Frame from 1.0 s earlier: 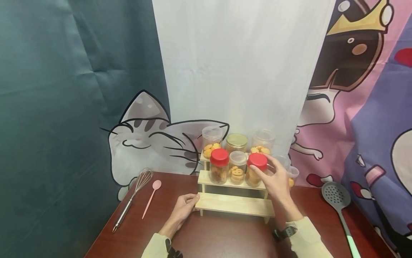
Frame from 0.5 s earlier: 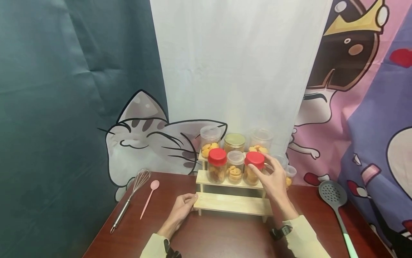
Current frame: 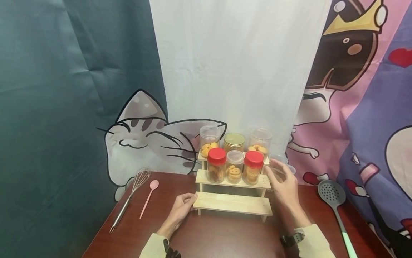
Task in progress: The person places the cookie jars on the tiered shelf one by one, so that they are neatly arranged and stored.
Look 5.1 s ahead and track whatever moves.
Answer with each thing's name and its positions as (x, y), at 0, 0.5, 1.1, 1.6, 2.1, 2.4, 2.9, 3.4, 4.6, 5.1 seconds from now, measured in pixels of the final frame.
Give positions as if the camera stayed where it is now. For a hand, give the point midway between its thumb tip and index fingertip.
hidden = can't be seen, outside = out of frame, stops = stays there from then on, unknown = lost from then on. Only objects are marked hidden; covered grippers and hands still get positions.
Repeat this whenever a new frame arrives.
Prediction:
tall clear jar of chocolate chip cookies: (276, 169) (276, 169) (276, 172) (276, 172) (283, 176) (284, 179) (255, 188) (228, 185) (225, 185) (224, 186)
right hand: (269, 165) (286, 165) (282, 161) (282, 162) (291, 165) (292, 167) (261, 175) (233, 173) (234, 181) (281, 175)

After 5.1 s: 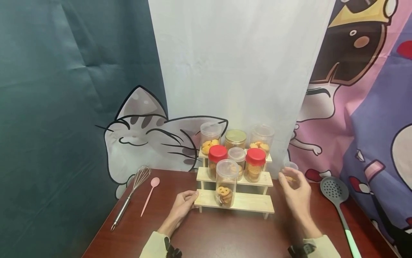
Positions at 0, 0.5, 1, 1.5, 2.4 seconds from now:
small clear jar of yellow cookies: (289, 173) (289, 173) (288, 173) (291, 177) (262, 193)
right hand: (283, 173) (297, 168) (292, 169) (295, 172) (265, 189)

